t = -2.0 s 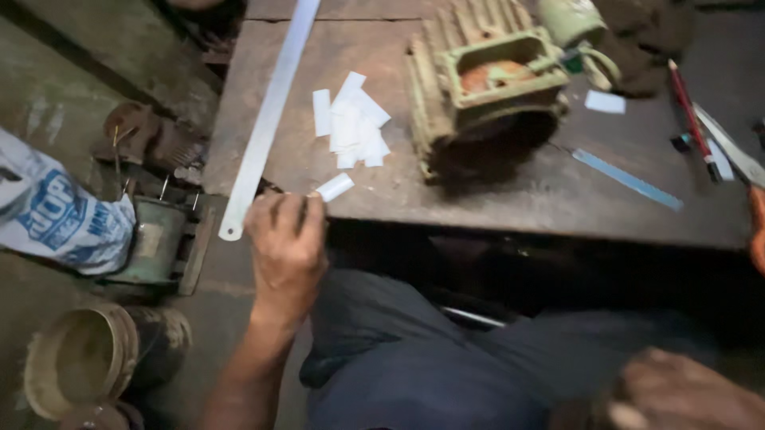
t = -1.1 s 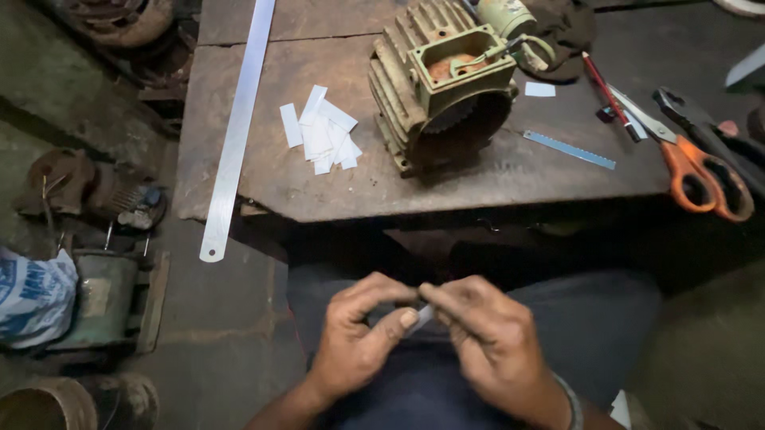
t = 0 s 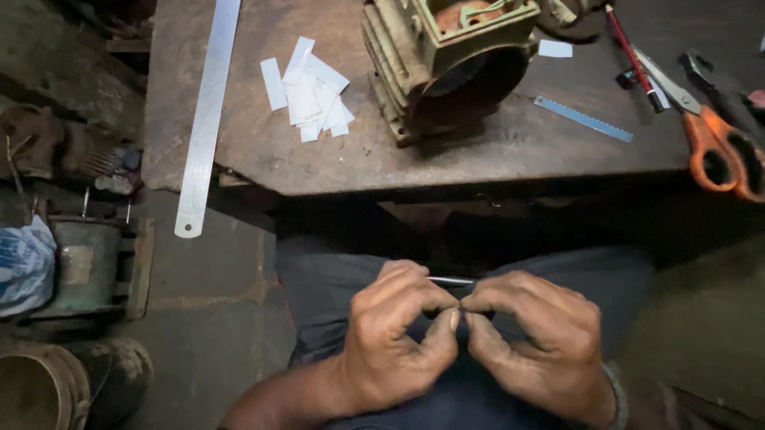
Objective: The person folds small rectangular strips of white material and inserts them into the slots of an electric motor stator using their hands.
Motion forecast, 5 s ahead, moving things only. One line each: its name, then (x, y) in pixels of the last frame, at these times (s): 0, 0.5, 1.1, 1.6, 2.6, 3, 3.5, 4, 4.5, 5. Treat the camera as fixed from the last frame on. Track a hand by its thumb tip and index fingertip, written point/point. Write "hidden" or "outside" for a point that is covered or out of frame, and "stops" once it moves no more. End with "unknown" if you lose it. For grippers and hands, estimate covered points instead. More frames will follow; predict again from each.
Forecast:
small white insulation strip: hidden (455, 322) (449, 369) (451, 372) (455, 379) (447, 340) (436, 309) (474, 311) (469, 317) (462, 331)
left hand: (456, 315)/(450, 309) (449, 328)/(446, 326) (448, 354)/(446, 347) (436, 360)/(434, 359) (449, 355)/(446, 364) (434, 329)/(427, 334) (408, 309)/(407, 289) (462, 327)/(461, 318) (459, 329)/(458, 321) (454, 336)/(450, 333)
right hand: (468, 317)/(474, 299) (459, 333)/(472, 315) (476, 376)/(459, 348) (464, 389)/(453, 353) (476, 366)/(472, 366) (463, 330)/(459, 326) (482, 306)/(481, 293) (489, 319)/(487, 294) (480, 325)/(483, 304) (468, 340)/(477, 322)

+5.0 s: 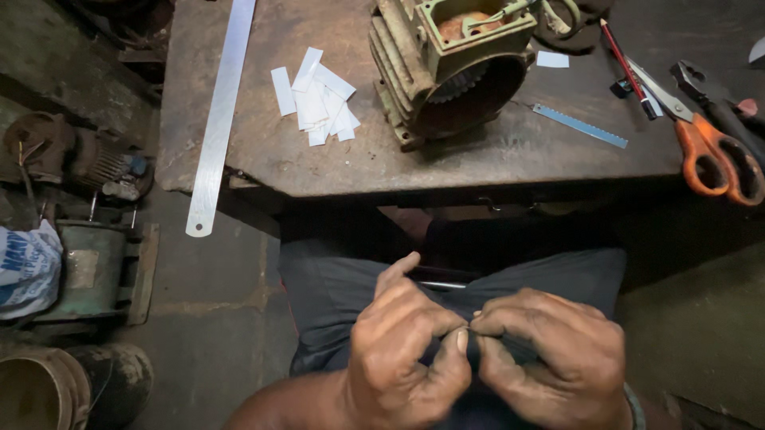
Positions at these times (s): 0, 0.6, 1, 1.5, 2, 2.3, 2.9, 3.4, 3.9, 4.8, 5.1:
small white insulation strip: (469, 330) (461, 348) (458, 384) (463, 367) (469, 351) (472, 374) (466, 372) (467, 369) (477, 367) (488, 377) (525, 317)
left hand: (461, 334)/(457, 332) (457, 347)/(459, 345) (463, 365)/(463, 356) (454, 345)/(447, 347) (475, 342)/(463, 347) (478, 354)/(468, 359) (463, 364)/(457, 360) (457, 364)/(448, 360) (476, 369)/(458, 364) (491, 354)/(486, 353) (532, 297)/(511, 302)
right hand: (475, 339)/(484, 321) (461, 366)/(465, 340) (483, 382)/(469, 355) (469, 363)/(472, 341) (475, 347)/(478, 341) (480, 364)/(487, 364) (479, 357)/(486, 360) (490, 379)/(489, 358) (481, 371)/(492, 355) (513, 358)/(505, 362) (544, 315)/(535, 309)

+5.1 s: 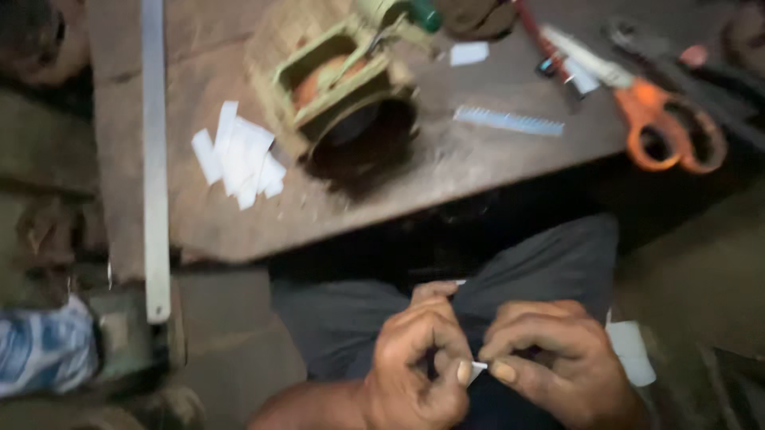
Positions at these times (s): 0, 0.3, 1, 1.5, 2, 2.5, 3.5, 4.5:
small white insulation strip: (476, 370) (464, 244) (445, 160) (440, 168) (436, 169) (435, 168) (433, 161) (430, 159)
blue hacksaw blade piece: (509, 121) (509, 121) hidden hidden hidden (466, 158) hidden hidden
left hand: (473, 357)/(456, 359) (462, 240)/(453, 252) (459, 184)/(448, 161) (462, 200)/(442, 168) (461, 204)/(441, 168) (457, 191)/(442, 167) (448, 185)/(448, 162) (447, 195)/(447, 158)
right hand: (500, 362)/(493, 352) (514, 172)/(515, 148) (512, 137)/(513, 118) (516, 144)/(517, 128) (523, 169)/(511, 145) (493, 167)/(480, 145) (492, 157)/(476, 135) (491, 168)/(471, 139)

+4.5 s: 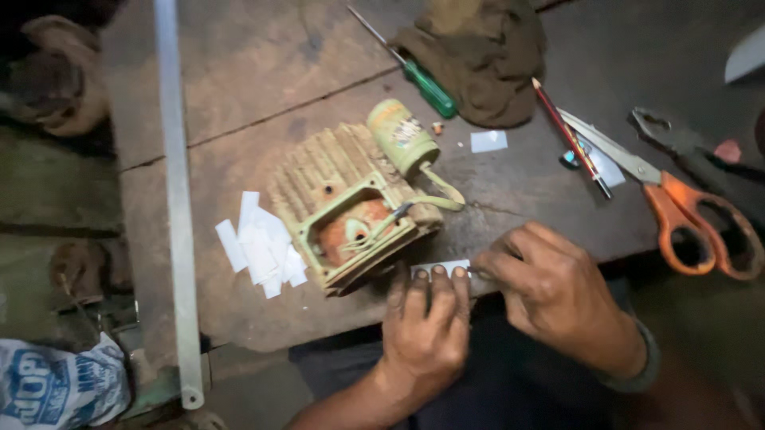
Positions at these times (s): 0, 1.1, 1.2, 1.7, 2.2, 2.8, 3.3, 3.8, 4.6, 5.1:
small white insulation strip: (441, 268) (476, 331) (486, 301) (456, 271) (467, 273) (463, 266) (466, 262) (463, 263) (479, 281) (483, 288)
blue hacksaw blade piece: hidden hidden hidden (522, 265) (494, 271) (486, 240) (497, 254) (496, 267) (503, 394) hidden
left hand: (460, 305)/(458, 268) (452, 335)/(457, 323) (439, 333)/(440, 319) (498, 329)/(467, 293) (492, 314)/(468, 279) (486, 310)/(488, 268) (481, 296)/(484, 264) (481, 303)/(481, 268) (506, 320)/(495, 289) (495, 322)/(491, 303)
right hand: (503, 279)/(481, 256) (474, 340)/(486, 328) (479, 321)/(479, 310) (535, 273)/(525, 245) (513, 270)/(503, 256) (513, 246)/(496, 229) (531, 263)/(506, 244) (525, 271)/(503, 254) (507, 364)/(513, 373) (498, 412)/(500, 419)

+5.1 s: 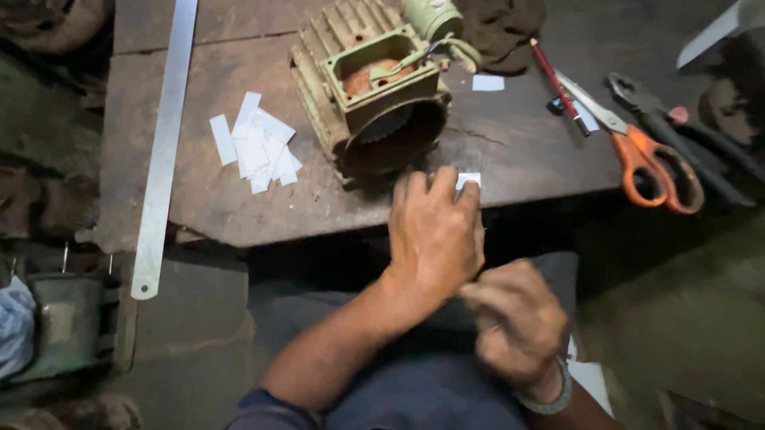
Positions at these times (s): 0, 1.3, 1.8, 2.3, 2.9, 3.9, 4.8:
small white insulation strip: (464, 180) (457, 178) (471, 248) (490, 338) (462, 420) (447, 399) (432, 222)
left hand: (471, 215)/(470, 195) (492, 220)/(476, 171) (480, 237)/(487, 215) (488, 352)/(484, 340) (450, 423)/(452, 401) (430, 414)/(427, 382) (407, 292)/(401, 284)
right hand: (468, 288)/(471, 281) (540, 254)/(543, 267) (513, 183)/(516, 166) (497, 335)/(496, 328) (462, 427)/(465, 408) (428, 406)/(444, 367) (412, 310)/(418, 289)

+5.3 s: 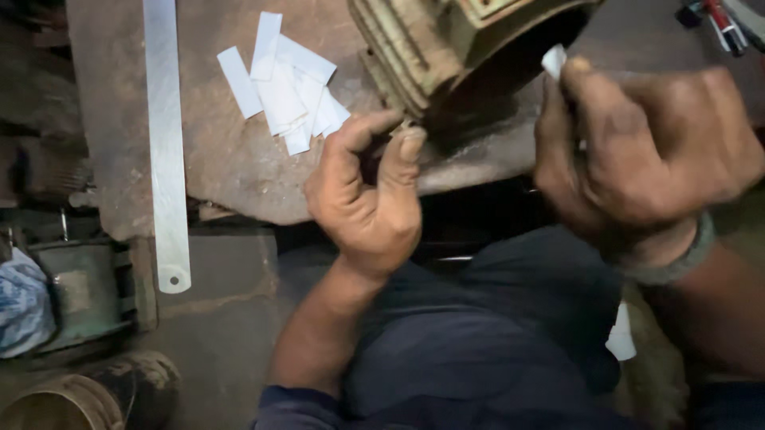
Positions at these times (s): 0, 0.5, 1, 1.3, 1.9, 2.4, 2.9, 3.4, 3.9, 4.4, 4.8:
small white insulation strip: (555, 61) hidden hidden hidden hidden (537, 158) (531, 351) (669, 393) hidden hidden hidden
left hand: (424, 132)/(401, 119) (434, 113)/(402, 110) (436, 115)/(402, 108) (434, 117)/(400, 109) (430, 120)/(394, 110) (454, 172)/(416, 137) (536, 388)/(541, 342) outside/(733, 410) (704, 355)/(730, 326) (572, 269)/(579, 243) (550, 218)/(556, 216)
right hand: (578, 115)/(573, 75) (543, 66)/(526, 46) (537, 60)/(557, 51) (524, 58)/(578, 54) (566, 65)/(545, 43) (581, 180)/(588, 151) (541, 331)/(536, 313) (682, 356)/(657, 345) (674, 342)/(709, 292) (569, 267)/(587, 227) (554, 243)/(570, 215)

